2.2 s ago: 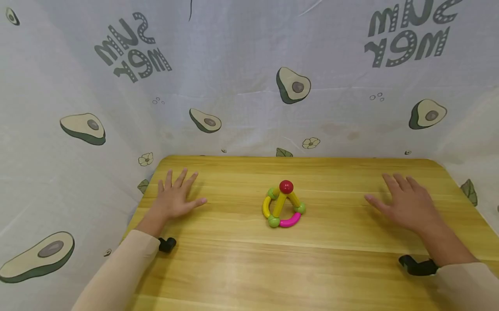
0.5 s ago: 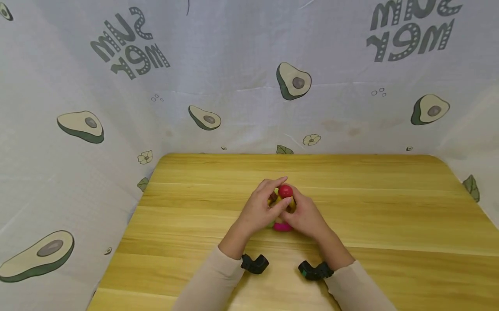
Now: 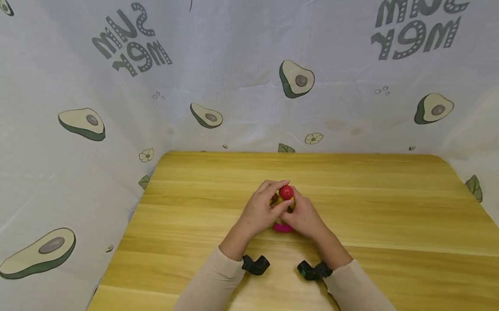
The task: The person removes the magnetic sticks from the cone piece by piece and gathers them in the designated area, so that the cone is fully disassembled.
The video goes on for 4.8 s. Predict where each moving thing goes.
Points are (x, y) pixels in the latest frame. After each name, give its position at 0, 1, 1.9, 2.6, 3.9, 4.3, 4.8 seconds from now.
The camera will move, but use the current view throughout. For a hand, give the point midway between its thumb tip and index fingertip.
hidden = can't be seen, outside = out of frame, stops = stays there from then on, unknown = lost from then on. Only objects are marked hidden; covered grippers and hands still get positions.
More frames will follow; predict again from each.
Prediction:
red ball: (286, 193) (285, 193) (279, 191) (237, 185) (236, 190) stops
left hand: (300, 193) (298, 196) (293, 194) (250, 187) (247, 191) stops
right hand: (288, 203) (286, 200) (288, 199) (293, 195) (299, 196) stops

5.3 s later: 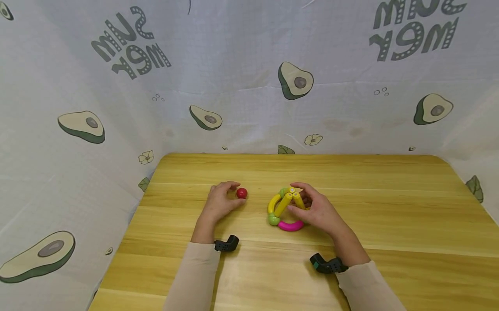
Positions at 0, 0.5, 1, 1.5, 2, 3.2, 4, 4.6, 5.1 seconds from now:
straight yellow stick: (288, 190) (289, 190) (289, 190) (290, 190) (292, 190) (284, 208) (275, 198) stops
straight yellow stick: (283, 204) (284, 204) (284, 204) (286, 203) (269, 208) hidden (252, 237) (256, 250) (256, 250)
straight yellow stick: (299, 200) (300, 200) (300, 200) (301, 201) (302, 199) (294, 207) (310, 218) (343, 233) (343, 233)
green ball: hidden hidden hidden hidden hidden (299, 228) (298, 222) (301, 230) (304, 237)
green ball: (273, 219) (273, 219) (273, 219) (274, 219) (275, 219) hidden (267, 228) (271, 237) (271, 237)
green ball: (284, 193) (284, 193) (284, 193) (284, 193) (285, 193) hidden hidden (282, 208) (282, 207)
curved pink stick: (291, 226) (291, 226) (291, 226) (291, 226) (291, 226) (283, 233) (285, 233) (290, 244) (290, 244)
curved yellow stick: (272, 203) (272, 203) (272, 203) (272, 203) (276, 199) hidden hidden (267, 227) (269, 222)
left hand: (251, 194) (254, 194) (263, 188) (296, 207) (282, 215) (292, 205) (287, 202) (291, 206) (286, 207)
right hand: (299, 199) (300, 199) (300, 200) (300, 200) (303, 198) (292, 211) (321, 198) (291, 210) (290, 209)

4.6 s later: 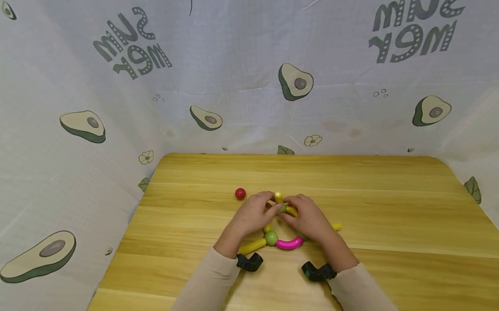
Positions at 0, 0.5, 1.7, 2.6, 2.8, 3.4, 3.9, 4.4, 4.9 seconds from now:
straight yellow stick: (278, 198) (275, 199) (255, 203) (238, 215) stops
straight yellow stick: (253, 246) (253, 246) (253, 246) (253, 246) (253, 246) (253, 246) (262, 230) (258, 226) (240, 221)
straight yellow stick: (335, 226) (335, 226) (335, 226) (335, 226) (335, 226) (335, 226) (352, 236) (348, 240) (354, 241)
green ball: (301, 231) (303, 237) (313, 236) (313, 236) (313, 236) (313, 236) (314, 231) hidden hidden
green ball: (271, 238) (271, 238) (281, 239) (281, 239) (280, 239) (280, 238) (282, 225) (279, 223) (282, 217)
green ball: (282, 208) (282, 207) (289, 209) (288, 209) (289, 209) (288, 208) (297, 200) (297, 200) (302, 198)
curved pink stick: (289, 244) (289, 244) (299, 247) (299, 246) (299, 246) (299, 246) (299, 236) (294, 236) (296, 231)
curved yellow stick: (267, 227) (269, 222) (277, 221) (277, 221) (276, 221) (276, 220) (283, 209) (281, 206) (288, 202)
curved yellow stick: (292, 211) (292, 212) (301, 212) (300, 212) (300, 212) (300, 211) (308, 205) hidden hidden
left hand: (290, 206) (286, 207) (264, 211) (248, 216) (246, 215) (246, 212) (265, 238) (261, 231) (243, 225)
right hand: (291, 210) (290, 209) (297, 211) (297, 211) (297, 211) (297, 210) (306, 200) (286, 224) (291, 219)

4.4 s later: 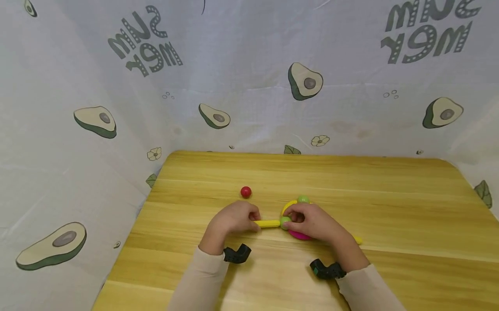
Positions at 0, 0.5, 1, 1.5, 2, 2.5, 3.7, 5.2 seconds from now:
straight yellow stick: (266, 224) (248, 218) (246, 218) (246, 217) (247, 217) hidden (243, 216) (243, 216)
straight yellow stick: (357, 240) (362, 242) (362, 241) (362, 241) (360, 242) hidden (289, 228) (244, 226)
green ball: hidden hidden hidden hidden hidden (320, 230) (295, 214) (301, 209)
green ball: (285, 223) (289, 217) (289, 217) (289, 217) (288, 218) (288, 214) (307, 189) (315, 188)
curved pink stick: (300, 236) (302, 231) (302, 230) (302, 231) (301, 232) (301, 229) (295, 198) (302, 194)
curved yellow stick: (288, 206) (294, 201) (294, 201) (294, 201) (293, 201) (294, 201) (316, 192) (328, 195)
left hand: (267, 230) (250, 223) (248, 222) (248, 220) (249, 219) (263, 222) (291, 245) (243, 228)
right hand: (292, 224) (297, 219) (298, 219) (298, 219) (297, 219) (317, 202) (312, 211) (309, 211)

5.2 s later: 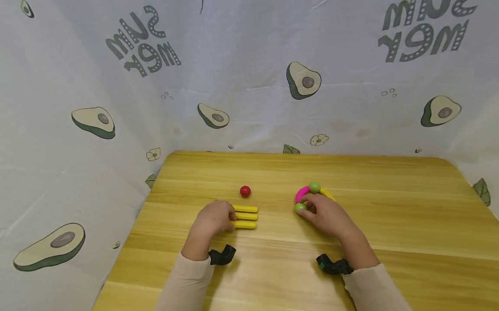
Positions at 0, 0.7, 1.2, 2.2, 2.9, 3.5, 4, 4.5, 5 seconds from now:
green ball: (300, 208) (299, 211) (292, 221) (292, 230) (288, 233) (231, 186) (229, 191) stops
green ball: (314, 187) (313, 189) (306, 196) (311, 206) stops
curved pink stick: (301, 193) (300, 196) (293, 204) (295, 216) (293, 220) stops
curved yellow stick: hidden hidden (307, 232) (307, 244) stops
left hand: (242, 228) (243, 225) (285, 220) (304, 233) (296, 237) (243, 188) (239, 190) stops
right hand: (308, 210) (307, 214) (305, 215) (304, 231) stops

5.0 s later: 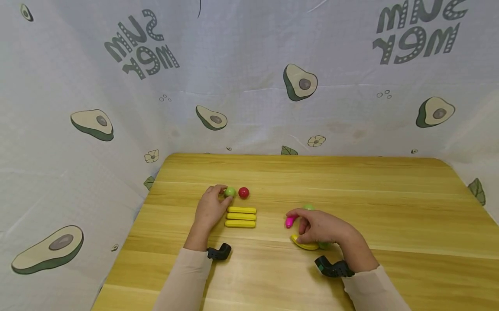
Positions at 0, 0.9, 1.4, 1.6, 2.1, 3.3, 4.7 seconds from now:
green ball: (308, 207) (308, 207) (309, 209) (309, 209) (306, 212) (310, 249) (307, 260)
green ball: (324, 245) (324, 245) (324, 245) (325, 241) (322, 244) hidden (274, 233)
curved pink stick: (290, 221) (290, 221) (290, 221) (293, 215) (291, 219) (305, 227) (331, 202)
curved yellow stick: hidden hidden hidden hidden (321, 232) (300, 255) hidden
curved yellow stick: (304, 244) (304, 244) (304, 244) (305, 244) (303, 248) (277, 226) (284, 223)
left hand: (238, 193) (237, 192) (232, 190) (232, 187) (286, 215) (319, 255) (312, 263)
right hand: (301, 233) (300, 233) (308, 218) (317, 213) (315, 217) (316, 234) (306, 219)

